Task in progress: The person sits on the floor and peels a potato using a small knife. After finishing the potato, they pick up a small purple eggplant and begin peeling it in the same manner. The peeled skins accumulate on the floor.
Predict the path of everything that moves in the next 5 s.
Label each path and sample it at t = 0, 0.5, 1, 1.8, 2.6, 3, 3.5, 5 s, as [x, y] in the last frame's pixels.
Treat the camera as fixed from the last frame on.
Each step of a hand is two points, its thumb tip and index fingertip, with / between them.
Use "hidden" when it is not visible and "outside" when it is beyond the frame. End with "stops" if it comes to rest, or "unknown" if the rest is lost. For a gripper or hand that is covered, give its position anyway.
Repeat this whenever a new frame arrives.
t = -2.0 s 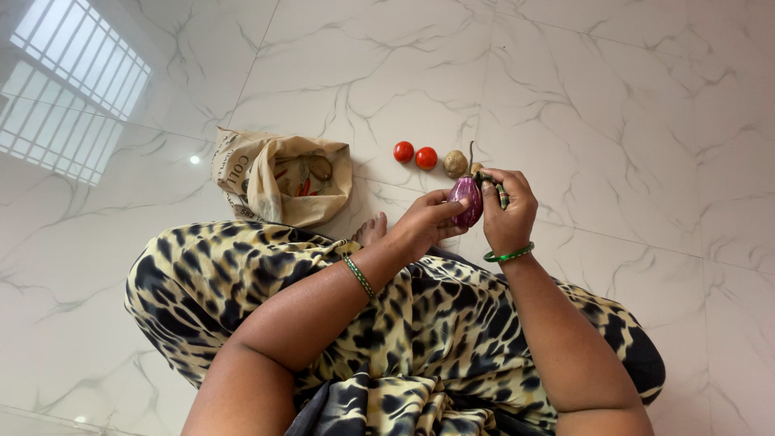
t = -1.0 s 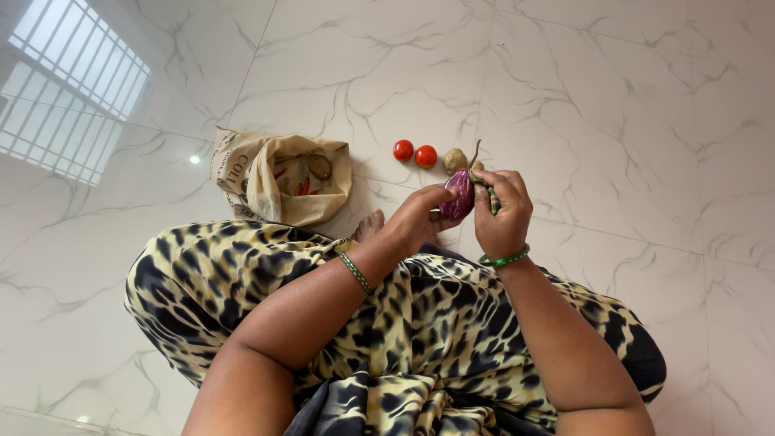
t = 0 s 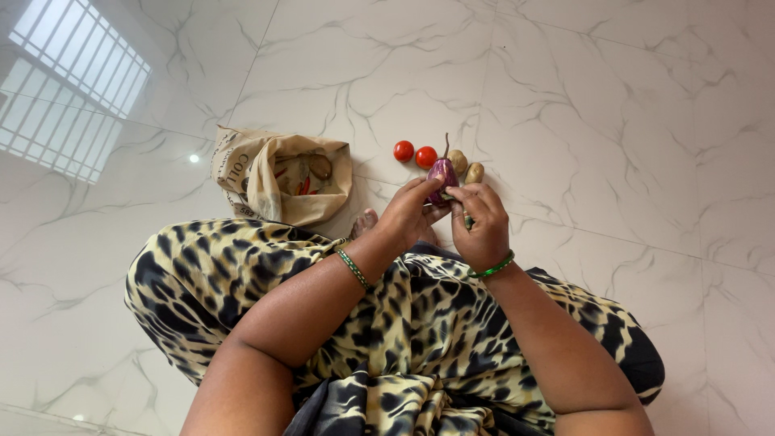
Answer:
small purple eggplant: [442, 182] [460, 195] [439, 181] [460, 196] [454, 196] [463, 201] [437, 182] [457, 192]
small knife with green striped handle: [465, 213] [493, 192] [462, 212] [492, 191] [483, 200] [495, 192] [459, 217] [487, 197]
left hand: [436, 176]/[444, 181] [456, 190]/[462, 189] [432, 171]/[445, 179] [458, 190]/[464, 196] [451, 189]/[458, 191] [462, 198]/[463, 196] [433, 177]/[441, 180] [450, 184]/[462, 185]
right hand: [455, 203]/[449, 188] [483, 185]/[480, 173] [452, 202]/[447, 186] [480, 184]/[477, 172] [474, 191]/[470, 178] [483, 184]/[481, 174] [448, 206]/[441, 193] [479, 189]/[474, 175]

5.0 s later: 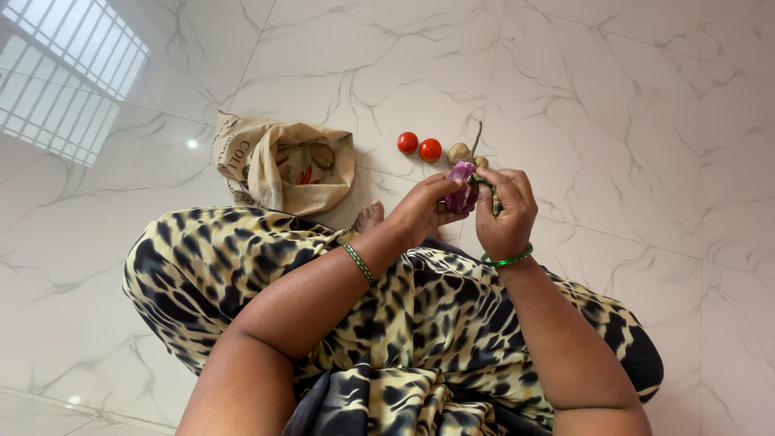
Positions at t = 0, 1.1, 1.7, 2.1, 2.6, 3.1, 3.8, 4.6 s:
small purple eggplant: [461, 188] [450, 181] [465, 189] [442, 174] [462, 191] [448, 183] [448, 185] [469, 201]
small knife with green striped handle: [493, 194] [474, 204] [499, 186] [467, 207] [496, 188] [479, 199] [471, 206] [502, 189]
left hand: [455, 180]/[467, 180] [445, 170]/[453, 178] [463, 187]/[465, 183] [439, 167]/[446, 174] [461, 188]/[463, 186] [447, 177]/[452, 179] [445, 178]/[453, 184] [468, 197]/[467, 193]
right hand: [485, 185]/[480, 171] [465, 193]/[460, 178] [489, 179]/[488, 167] [456, 197]/[452, 183] [486, 179]/[483, 168] [469, 190]/[464, 175] [465, 196]/[458, 181] [491, 181]/[488, 170]

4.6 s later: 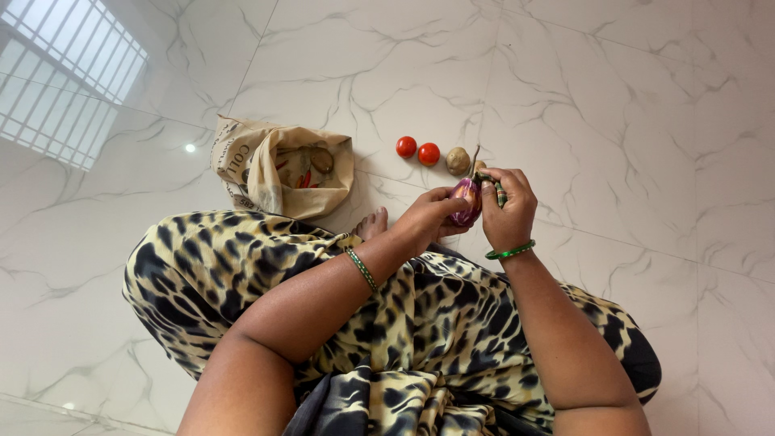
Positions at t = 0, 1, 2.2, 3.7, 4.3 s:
small purple eggplant: [465, 202] [447, 190] [438, 178] [448, 190] [440, 182]
small knife with green striped handle: [498, 190] [474, 205] [460, 214] [479, 197] [463, 212]
left hand: [464, 198]/[464, 194] [443, 181]/[450, 185] [432, 170]/[443, 174] [448, 181]/[453, 184] [436, 176]/[443, 178]
right hand: [487, 182]/[484, 171] [466, 196]/[460, 181] [449, 205]/[444, 189] [468, 189]/[465, 175] [455, 202]/[449, 187]

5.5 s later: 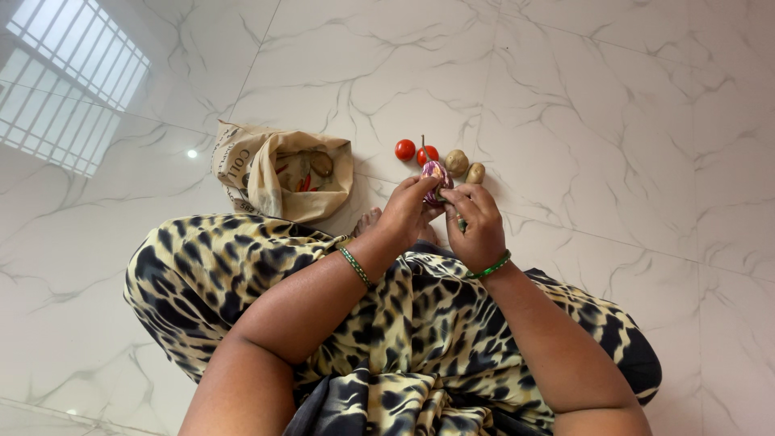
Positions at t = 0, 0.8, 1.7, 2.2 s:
small purple eggplant: [436, 183] [458, 195] [460, 199] [445, 187]
small knife with green striped handle: [459, 216] [491, 189] [491, 189] [478, 197]
left hand: [434, 176]/[440, 178] [456, 187]/[459, 187] [460, 193]/[464, 191] [444, 180]/[451, 181]
right hand: [448, 206]/[443, 191] [479, 182]/[477, 171] [481, 184]/[478, 172] [467, 190]/[464, 176]

